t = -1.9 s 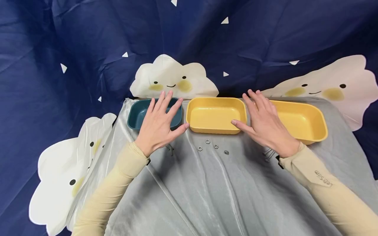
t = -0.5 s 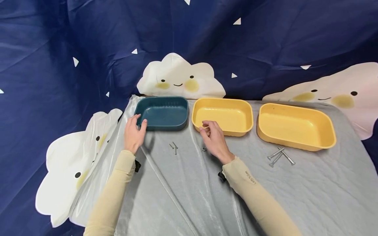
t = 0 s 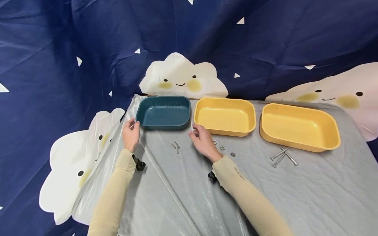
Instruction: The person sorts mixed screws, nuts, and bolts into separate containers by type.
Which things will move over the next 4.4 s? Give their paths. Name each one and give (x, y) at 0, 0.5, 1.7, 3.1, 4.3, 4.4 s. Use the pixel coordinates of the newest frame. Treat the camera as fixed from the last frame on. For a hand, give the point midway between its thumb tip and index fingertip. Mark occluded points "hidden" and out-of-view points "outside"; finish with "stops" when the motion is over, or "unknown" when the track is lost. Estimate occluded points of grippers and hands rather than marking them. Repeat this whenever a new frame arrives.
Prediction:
right hand: (195, 128) (193, 126) (191, 125) (183, 145) stops

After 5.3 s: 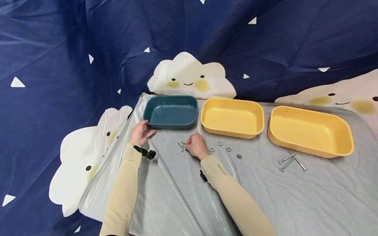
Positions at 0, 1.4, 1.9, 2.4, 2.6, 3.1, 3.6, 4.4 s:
small metal screw: (183, 143) (184, 138) (188, 133) (186, 125) (186, 124) (185, 121) (185, 120) hidden
right hand: (191, 146) (193, 140) (192, 134) (193, 128) (194, 126) (193, 123) stops

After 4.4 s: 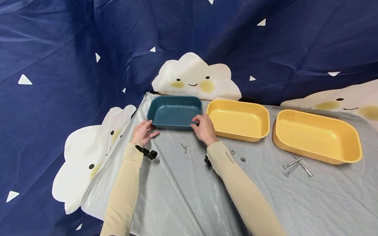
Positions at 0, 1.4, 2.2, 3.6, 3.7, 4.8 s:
right hand: (196, 123) (199, 123) (190, 146) (192, 152) stops

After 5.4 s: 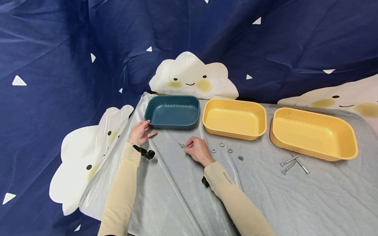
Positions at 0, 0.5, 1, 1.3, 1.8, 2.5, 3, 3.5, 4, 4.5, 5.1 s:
small metal screw: (184, 146) (185, 142) (185, 137) (186, 133) (186, 126) (186, 122) (186, 122) (186, 122) (187, 109) stops
right hand: (191, 148) (193, 143) (192, 137) (193, 133) (194, 126) (193, 123) (193, 123) (191, 124) (191, 122) (192, 122) (193, 117)

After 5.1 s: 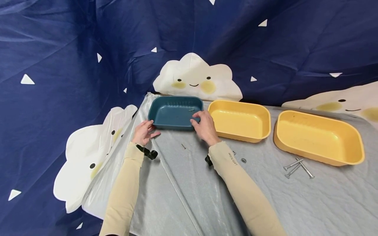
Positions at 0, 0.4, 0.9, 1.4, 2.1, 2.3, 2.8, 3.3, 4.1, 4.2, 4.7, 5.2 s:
right hand: (196, 118) (196, 116) (192, 125) (187, 140) (187, 148) (188, 148) (189, 148) (189, 148) (190, 150) (190, 150) (190, 148) (190, 143)

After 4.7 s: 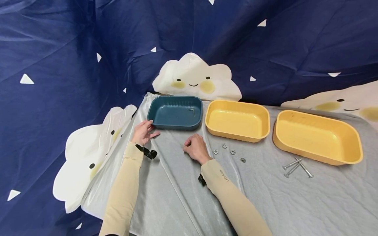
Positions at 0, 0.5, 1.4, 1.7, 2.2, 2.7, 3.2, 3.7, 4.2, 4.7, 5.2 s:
small metal screw: (184, 147) (184, 144) (184, 127) (187, 124) (190, 121) (190, 121) (191, 122) (190, 121) (192, 121) (192, 112) (192, 112)
right hand: (189, 148) (190, 143) (192, 129) (195, 126) (197, 123) stops

